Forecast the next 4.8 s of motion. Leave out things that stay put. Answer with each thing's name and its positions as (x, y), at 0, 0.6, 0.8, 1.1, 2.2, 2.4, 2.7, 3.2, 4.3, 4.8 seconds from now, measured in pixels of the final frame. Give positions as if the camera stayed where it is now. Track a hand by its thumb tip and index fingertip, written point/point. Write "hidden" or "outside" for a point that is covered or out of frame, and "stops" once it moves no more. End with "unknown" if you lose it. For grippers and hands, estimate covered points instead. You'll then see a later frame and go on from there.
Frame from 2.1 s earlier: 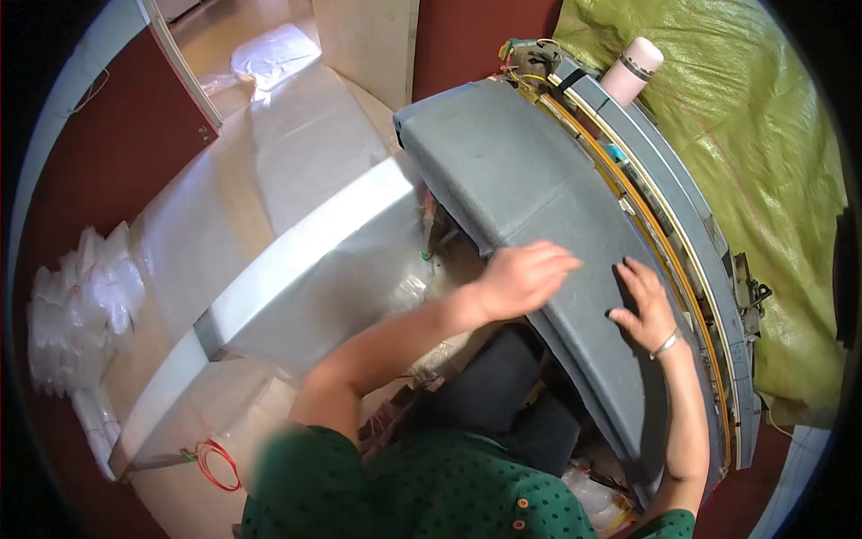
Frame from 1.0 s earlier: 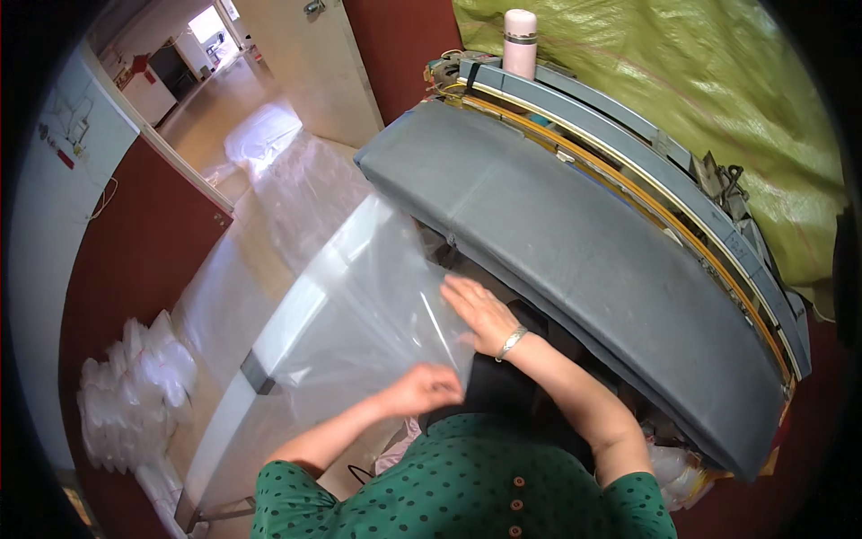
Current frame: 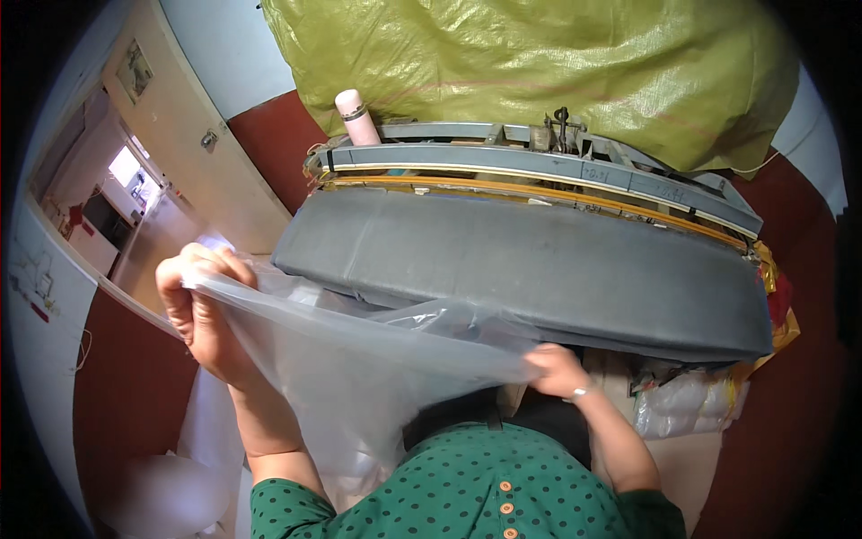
clear plastic sheet: (357, 371) (517, 388) (476, 328) (475, 293) (525, 315) (525, 316) (519, 314) (462, 294) stops
left hand: (205, 282)/(210, 284) (346, 343)/(348, 340) (237, 234)/(237, 233) (314, 218)/(307, 208) (320, 219)/(315, 205) (323, 214)/(320, 199) (293, 216)/(289, 211) (410, 204)/(409, 178) (584, 327)/(589, 287) (583, 346)/(592, 308)
right hand: (529, 371)/(526, 369) (814, 393)/(817, 384) (769, 350)/(766, 346) (735, 320)/(730, 320) (732, 324)/(742, 322) (733, 301)/(745, 295) (711, 312)/(733, 296) (729, 205)/(706, 182) (594, 187)/(567, 153) (544, 188)/(531, 163)

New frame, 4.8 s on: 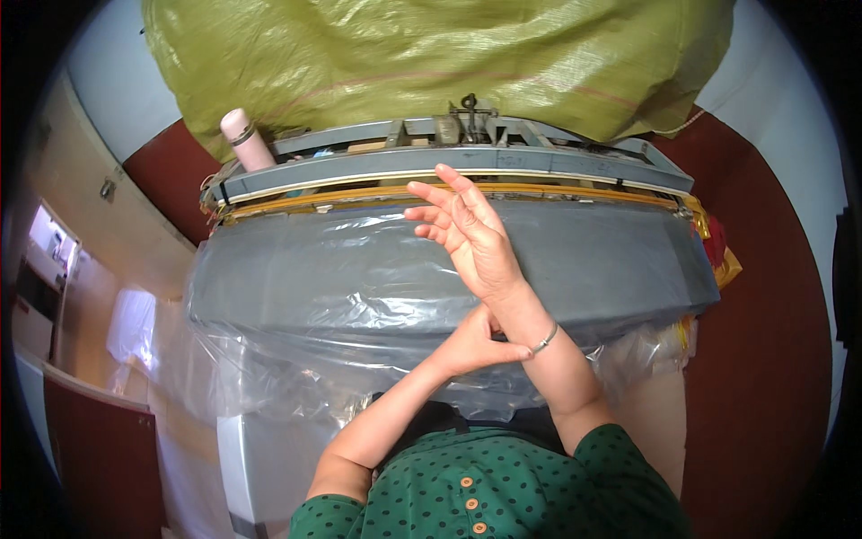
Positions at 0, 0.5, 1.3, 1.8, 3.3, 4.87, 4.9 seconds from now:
clear plastic sheet: hidden outside outside outside (355, 388) (662, 227) (658, 229)
left hand: (532, 353)/(532, 309) (519, 354)/(527, 331) outside (235, 525)/(237, 525) (94, 236)/(101, 239) (385, 237)/(380, 242) (386, 237)/(381, 241)
right hand: (463, 196)/(442, 168) (382, 260)/(369, 234) (447, 238)/(432, 211) (414, 259)/(395, 242) (567, 356)/(570, 350) (666, 227)/(671, 232) (664, 228)/(670, 232)

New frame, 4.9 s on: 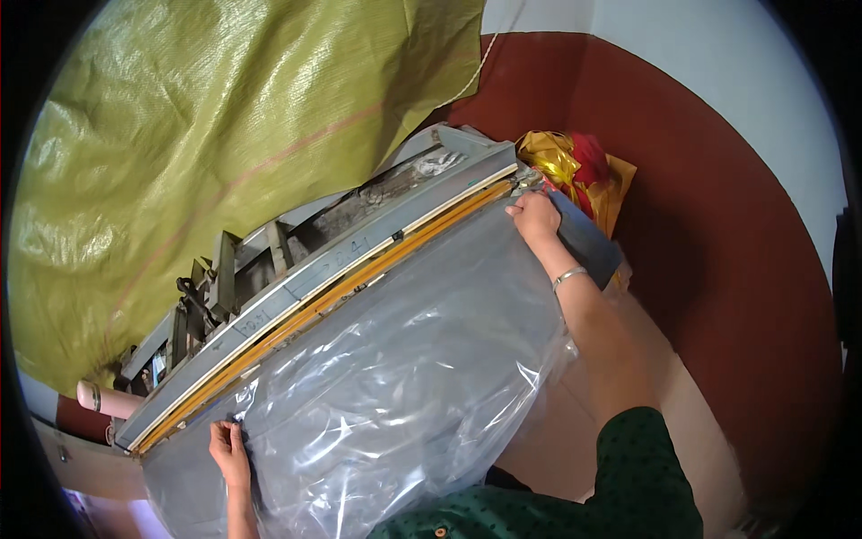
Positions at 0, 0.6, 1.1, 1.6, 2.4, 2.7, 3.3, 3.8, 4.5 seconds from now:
clear plastic sheet: (397, 404) (322, 502) (277, 492) (298, 497) (308, 464) (328, 444) (318, 419) (306, 439) (261, 502)
left hand: (234, 426)/(233, 433) outside/(212, 534) (165, 487)/(149, 475) (190, 475)/(180, 470) (151, 439)/(157, 440) (156, 447)/(160, 447) (145, 436)/(148, 440) (147, 451)/(146, 452) (130, 499)/(128, 500)
right hand: (509, 210)/(520, 209) (543, 192)/(550, 185) (573, 203)/(580, 203) (589, 209)/(596, 205) (651, 190)/(645, 181) (530, 194)/(535, 195) (511, 181)/(519, 182) (514, 178)/(515, 176) (170, 463)/(160, 440)

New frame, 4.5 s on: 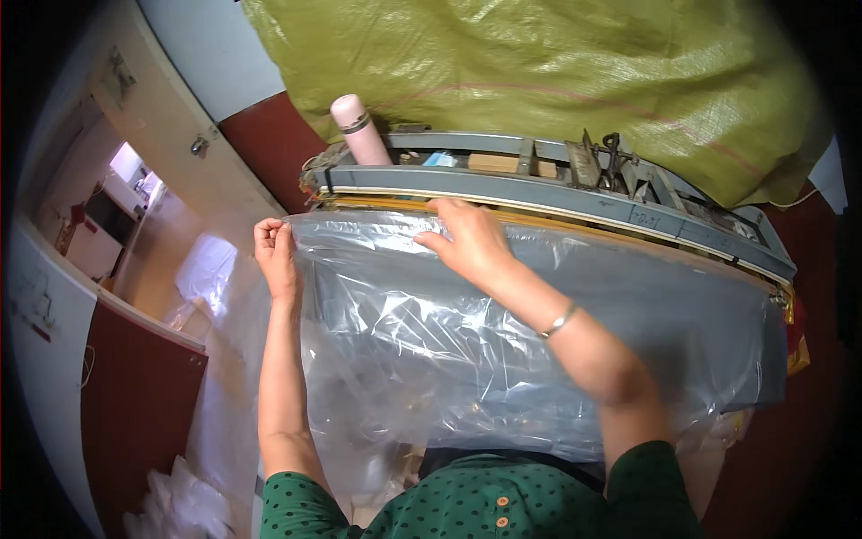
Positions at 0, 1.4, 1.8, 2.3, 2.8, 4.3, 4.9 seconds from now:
clear plastic sheet: (471, 344) (508, 359) (502, 355) (505, 378) (539, 365) (572, 337) (507, 355)
left hand: (286, 224)/(281, 223) (200, 198)/(185, 190) (372, 270)/(367, 243) (410, 281)/(404, 271) (388, 228)/(386, 228) (330, 209)/(327, 210) (353, 248)/(352, 254)
right hand: (423, 236)/(435, 210) (786, 371)/(787, 375) (786, 375)/(786, 383) (800, 399)/(797, 405) (813, 385)/(810, 390) (774, 292)/(775, 292) (772, 257)/(781, 245)

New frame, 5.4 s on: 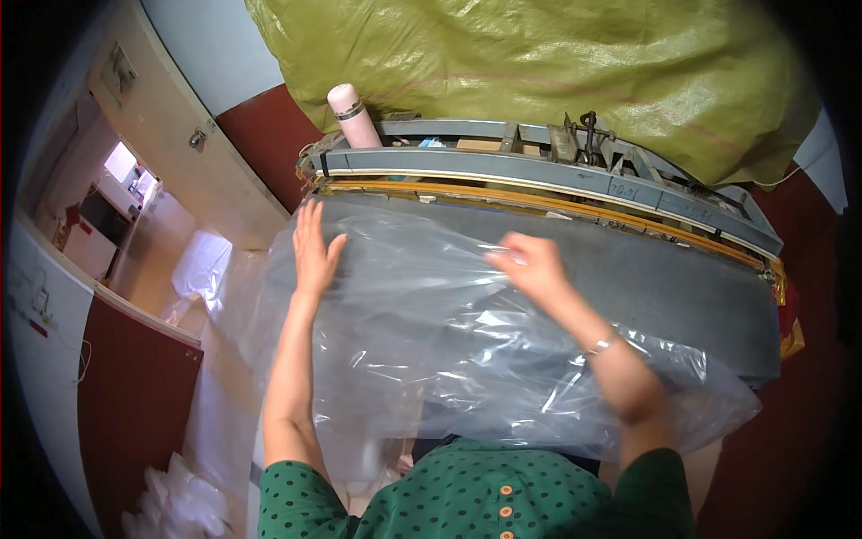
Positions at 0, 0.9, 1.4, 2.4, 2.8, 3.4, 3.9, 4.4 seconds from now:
clear plastic sheet: (471, 344) (546, 335) (538, 339) (558, 318) (563, 313) (555, 316) (558, 360) (545, 367)
left hand: (342, 239)/(318, 208) (442, 272)/(415, 237) (440, 279)/(462, 256) (374, 190)/(375, 197) (371, 187)/(367, 189) (371, 208)/(367, 210) (508, 257)/(499, 260) (518, 281)/(523, 245)
right hand: (493, 258)/(502, 260) (772, 340)/(773, 348) (771, 341)/(771, 349) (745, 263)/(743, 267) (747, 263)/(748, 266) (745, 270)/(746, 273) (757, 277)/(759, 269) (543, 275)/(539, 276)

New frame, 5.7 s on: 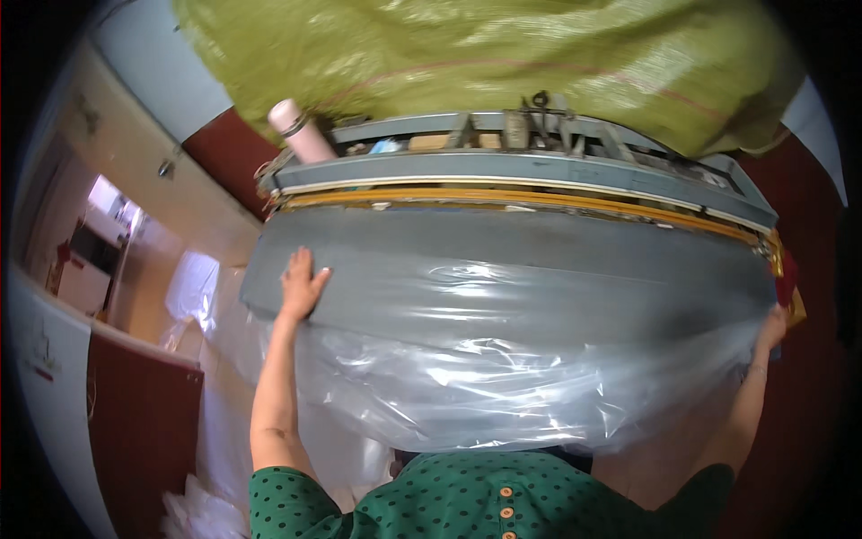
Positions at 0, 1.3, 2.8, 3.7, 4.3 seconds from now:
clear plastic sheet: (492, 357) (546, 345) (469, 341) (505, 329) (523, 306)
left hand: (301, 284)/(283, 262) (729, 342)/(727, 338) (392, 296)/(385, 260) (344, 224)/(343, 226) (310, 202)/(312, 213)
right hand: (750, 293)/(752, 292) (754, 278)/(750, 286) (755, 281)/(756, 284) (759, 268)/(755, 265) (716, 222)/(716, 230)

